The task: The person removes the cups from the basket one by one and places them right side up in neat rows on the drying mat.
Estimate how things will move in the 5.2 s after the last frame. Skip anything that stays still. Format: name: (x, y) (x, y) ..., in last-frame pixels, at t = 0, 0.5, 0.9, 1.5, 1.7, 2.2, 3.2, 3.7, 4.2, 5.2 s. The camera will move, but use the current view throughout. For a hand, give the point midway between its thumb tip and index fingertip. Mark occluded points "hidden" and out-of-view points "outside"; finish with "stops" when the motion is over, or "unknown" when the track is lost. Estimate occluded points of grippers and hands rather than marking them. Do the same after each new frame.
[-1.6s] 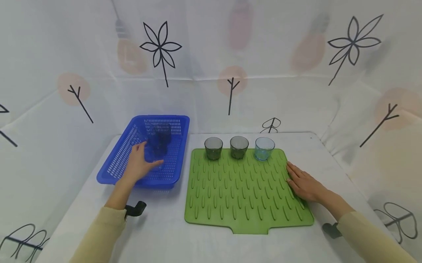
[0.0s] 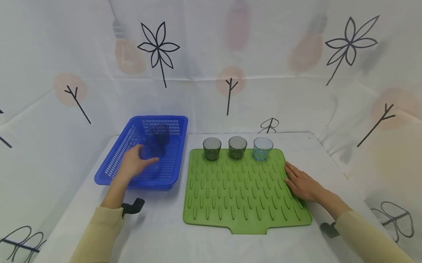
clear blue glass cup: (150, 155) (153, 149) (161, 146) (178, 146) (187, 147) (212, 152) (256, 165) (266, 165) stops
left hand: (154, 153) (160, 144) (169, 139) (184, 140) (192, 141) (219, 150) (263, 161) (274, 160) (276, 161) (273, 161)

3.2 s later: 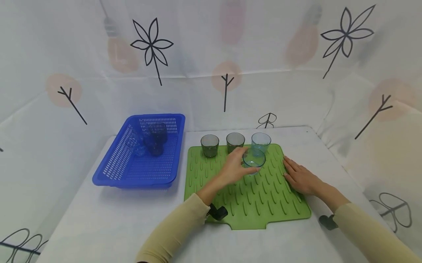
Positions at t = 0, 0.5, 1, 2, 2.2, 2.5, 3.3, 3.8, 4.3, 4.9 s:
clear blue glass cup: (254, 161) (265, 161) stops
left hand: (261, 157) (272, 156) (274, 156) (271, 157) (264, 158) (240, 158) (170, 142) (140, 129) (135, 135) (138, 139)

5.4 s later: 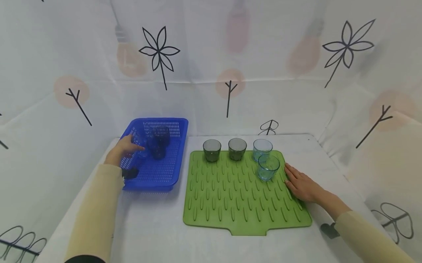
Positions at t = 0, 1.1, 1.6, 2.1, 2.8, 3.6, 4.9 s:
clear blue glass cup: (138, 147) (134, 139) (140, 137) (153, 134) (173, 137) (200, 149) (232, 166)
left hand: (141, 142) (138, 134) (144, 130) (157, 128) (179, 132) (206, 145) (239, 162)

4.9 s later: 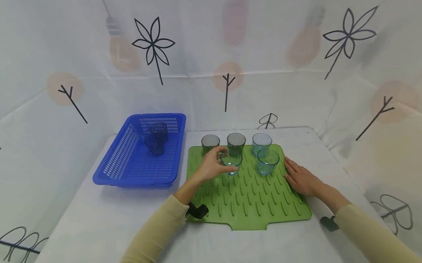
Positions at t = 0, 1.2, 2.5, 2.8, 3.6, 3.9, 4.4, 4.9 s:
clear blue glass cup: (231, 161) (240, 165) stops
left hand: (238, 158) (247, 160) (205, 136) (170, 122) (157, 135) (157, 139) stops

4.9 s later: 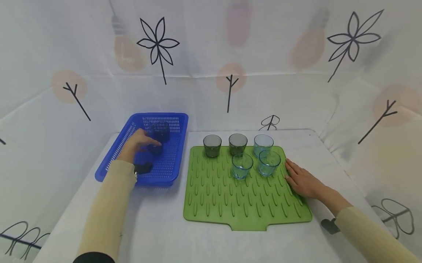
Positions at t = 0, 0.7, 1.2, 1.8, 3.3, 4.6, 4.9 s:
smoky gray glass cup: (154, 145) (153, 140) (155, 139) (161, 142) (195, 155) (212, 163) (213, 164)
left hand: (157, 140) (159, 134) (162, 133) (168, 137) (205, 151) (220, 160) (220, 160)

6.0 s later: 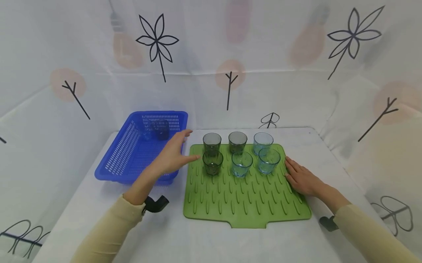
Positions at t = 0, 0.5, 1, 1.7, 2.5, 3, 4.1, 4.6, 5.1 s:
left hand: (202, 143) (174, 122) (154, 115) (147, 124) (146, 124) (145, 124) (146, 122) (151, 123) (160, 126)

